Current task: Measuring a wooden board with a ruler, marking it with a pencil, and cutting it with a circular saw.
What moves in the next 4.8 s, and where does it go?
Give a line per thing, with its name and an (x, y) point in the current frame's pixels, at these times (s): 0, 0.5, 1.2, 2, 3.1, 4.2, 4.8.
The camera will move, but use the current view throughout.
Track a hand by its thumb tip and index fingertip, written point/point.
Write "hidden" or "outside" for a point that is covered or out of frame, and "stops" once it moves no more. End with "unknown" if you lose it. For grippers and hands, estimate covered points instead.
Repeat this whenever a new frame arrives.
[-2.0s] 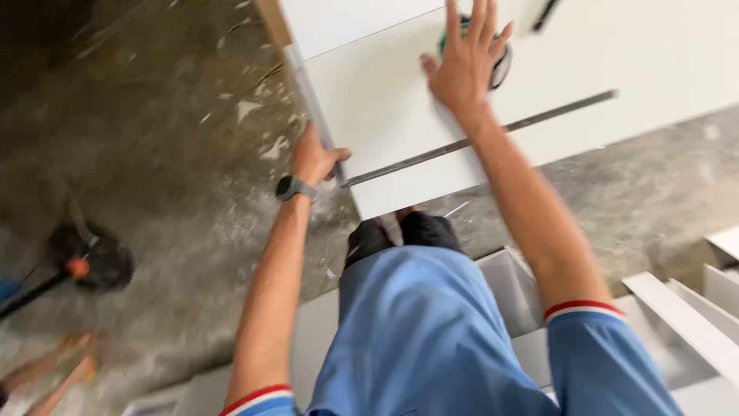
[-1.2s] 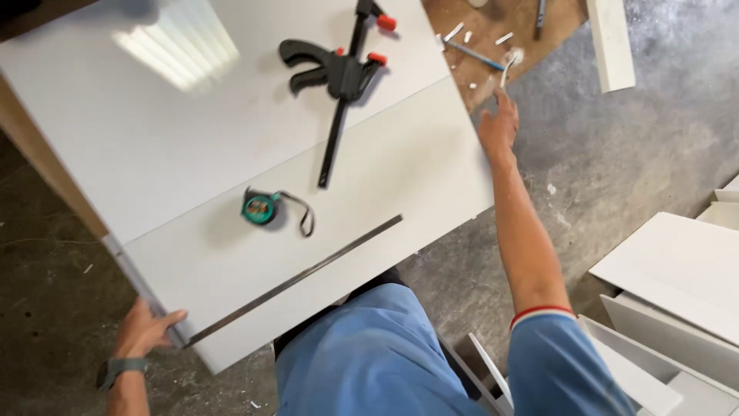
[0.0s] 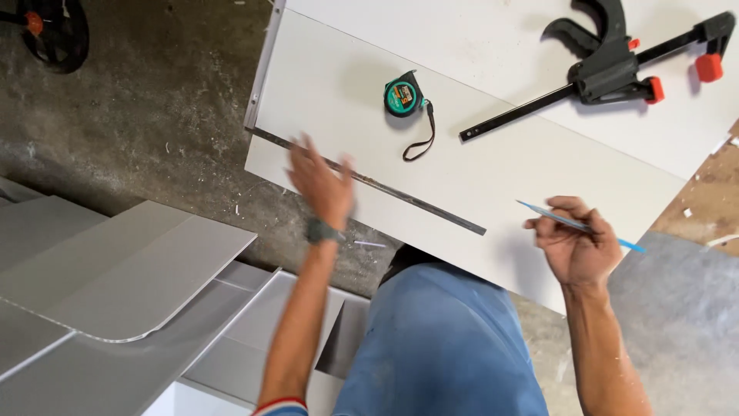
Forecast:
metal try square: (341, 169) (306, 151) (346, 168) (346, 182) (333, 169) (316, 146) (322, 135)
thin blue pen: (580, 226) (490, 206) (458, 197) (459, 199) (560, 235) (615, 147) outside
left hand: (348, 154)/(302, 133) (416, 200)/(354, 171) (428, 202)/(360, 170) (426, 209)/(358, 183) (420, 204)/(348, 170) (420, 200)/(347, 159) (405, 181)/(341, 148)
right hand: (595, 213)/(552, 207) (460, 206)/(458, 208) (452, 204)/(451, 207) (449, 217)/(450, 218) (566, 221)/(511, 233) (615, 185)/(600, 197) (711, 187)/(724, 172)

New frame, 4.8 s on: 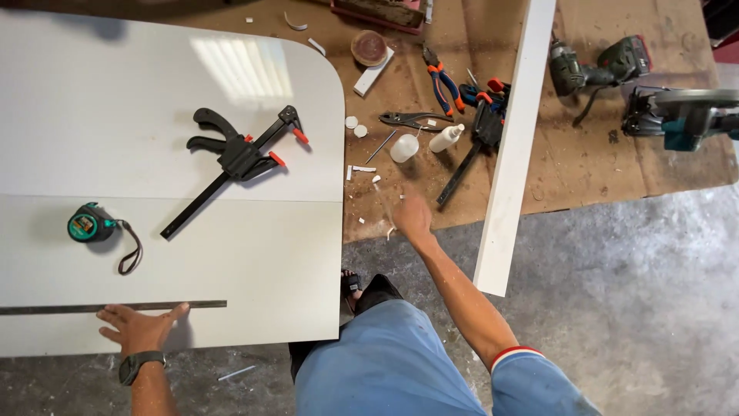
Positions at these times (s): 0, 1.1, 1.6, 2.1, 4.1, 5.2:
metal try square: (69, 309) (21, 345) (49, 355) (55, 357) (13, 359) (53, 325)
thin blue pen: (382, 146) (231, 282) (204, 304) (192, 311) hidden (300, 187)
left hand: (187, 305)/(109, 308) (181, 310)/(89, 321) (181, 319)/(91, 336) (171, 324)/(87, 338) (178, 346)/(99, 351) outside
right hand: (391, 203)/(394, 190) (225, 293)/(228, 288) (210, 311)/(208, 311) (201, 314)/(200, 314) outside (306, 205)/(316, 213)

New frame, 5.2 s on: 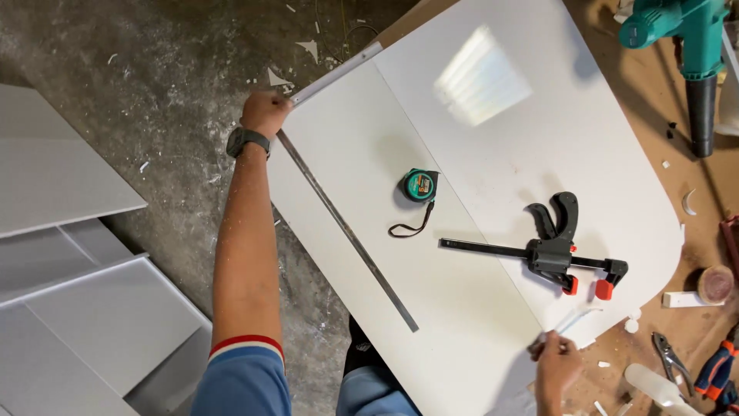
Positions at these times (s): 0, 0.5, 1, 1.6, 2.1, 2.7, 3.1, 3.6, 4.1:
metal try square: (329, 206) (224, 259) outside outside outside outside stops
thin blue pen: (568, 324) (603, 318) hidden hidden (603, 291) stops
left hand: (289, 98)/(281, 104) (97, 167)/(115, 168) (225, 340)/(227, 333) (460, 381)/(449, 348) outside (360, 402)/(357, 397) (359, 403)/(356, 399) outside/(464, 413) outside
right hand: (548, 332)/(541, 341) (593, 311)/(584, 317) outside outside outside outside/(621, 412) outside outside outside

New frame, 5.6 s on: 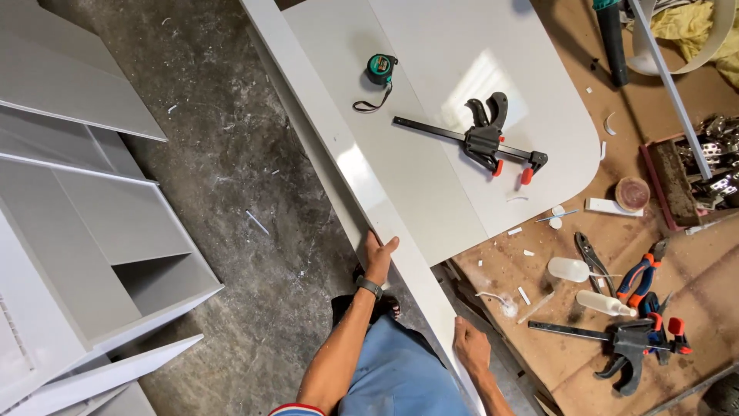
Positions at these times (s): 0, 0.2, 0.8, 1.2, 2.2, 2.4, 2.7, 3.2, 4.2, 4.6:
long white board strip: (360, 179) (367, 179) (383, 183) (382, 189) (380, 194) stops
left hand: (397, 238)/(381, 225) (399, 234)/(376, 225) (410, 235)/(396, 245) (432, 301)/(420, 318) (417, 271)/(419, 264) (417, 269)/(420, 270) (418, 275)/(421, 272) (417, 275)/(421, 273) (414, 277)/(416, 271) (418, 269)/(416, 289)
right hand: (458, 318)/(456, 327) (461, 313)/(459, 321) (472, 305)/(473, 324) (450, 300)/(452, 309) (456, 305)/(457, 313) (455, 304)/(456, 314) (456, 310)/(457, 321) stops

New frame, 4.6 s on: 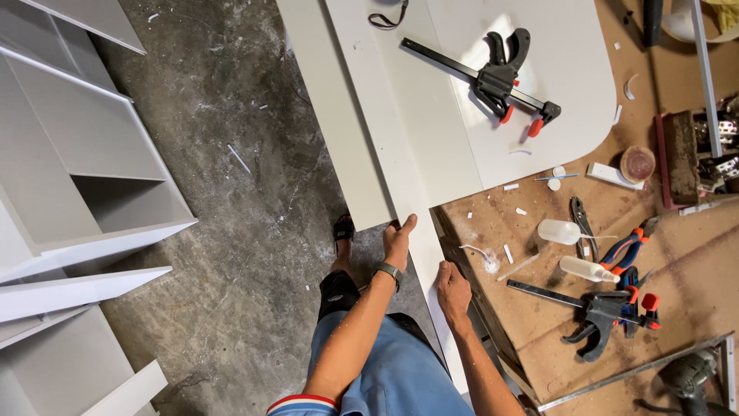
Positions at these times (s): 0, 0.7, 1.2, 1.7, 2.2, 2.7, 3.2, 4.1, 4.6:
left hand: (415, 215)/(408, 236) (414, 219)/(409, 228) (415, 218)/(409, 229) (416, 217)/(411, 228) (417, 217)/(414, 227) (414, 220)/(405, 229) (413, 216)/(404, 226) (424, 211)/(417, 209) (417, 240)/(416, 236)
right hand: (444, 262)/(441, 272) (444, 265)/(443, 272) (445, 265)/(443, 273) (446, 266)/(443, 274) (446, 264)/(443, 275) (445, 263)/(444, 274) (445, 263)/(442, 272) (452, 260)/(448, 269) (462, 180)/(472, 169)

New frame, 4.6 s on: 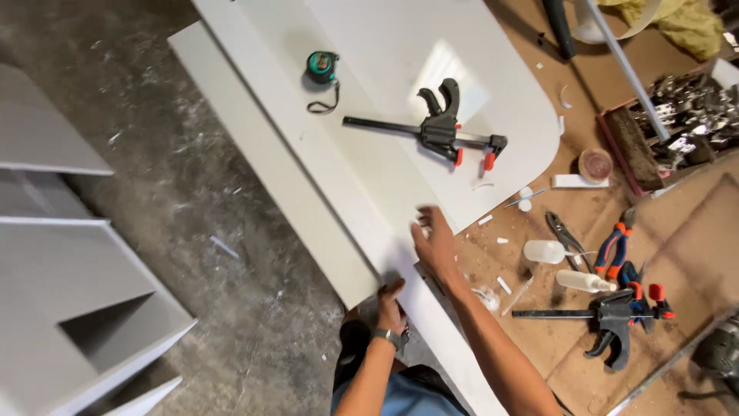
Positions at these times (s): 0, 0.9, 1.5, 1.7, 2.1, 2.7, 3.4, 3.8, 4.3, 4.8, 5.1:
long white board strip: (341, 191) (325, 169) (312, 171) (317, 168) (324, 173) (324, 173) (289, 158) (271, 174) (271, 160) (283, 165) (283, 165)
black bar clamp with red pads: (439, 132) (439, 132) (442, 142) (448, 141) (507, 136) (406, 223) outside outside outside outside outside
left hand: (400, 284)/(400, 278) (407, 293)/(409, 281) (401, 290)/(402, 284) (406, 295)/(407, 289) (329, 334)/(340, 329) (196, 213)/(203, 216) (211, 78)/(220, 95) (215, 107)/(224, 119) (211, 108)/(220, 111) (219, 110)/(230, 116) (218, 106)/(231, 109)
right hand: (413, 224)/(420, 209) (470, 230)/(500, 214) (423, 171)/(442, 125) (440, 171)/(463, 122) (487, 177)/(541, 133) (452, 254)/(440, 187) (255, 44)/(273, 29) outside (173, 27)/outside (170, 52)/(185, 18) (174, 40)/(195, 12)

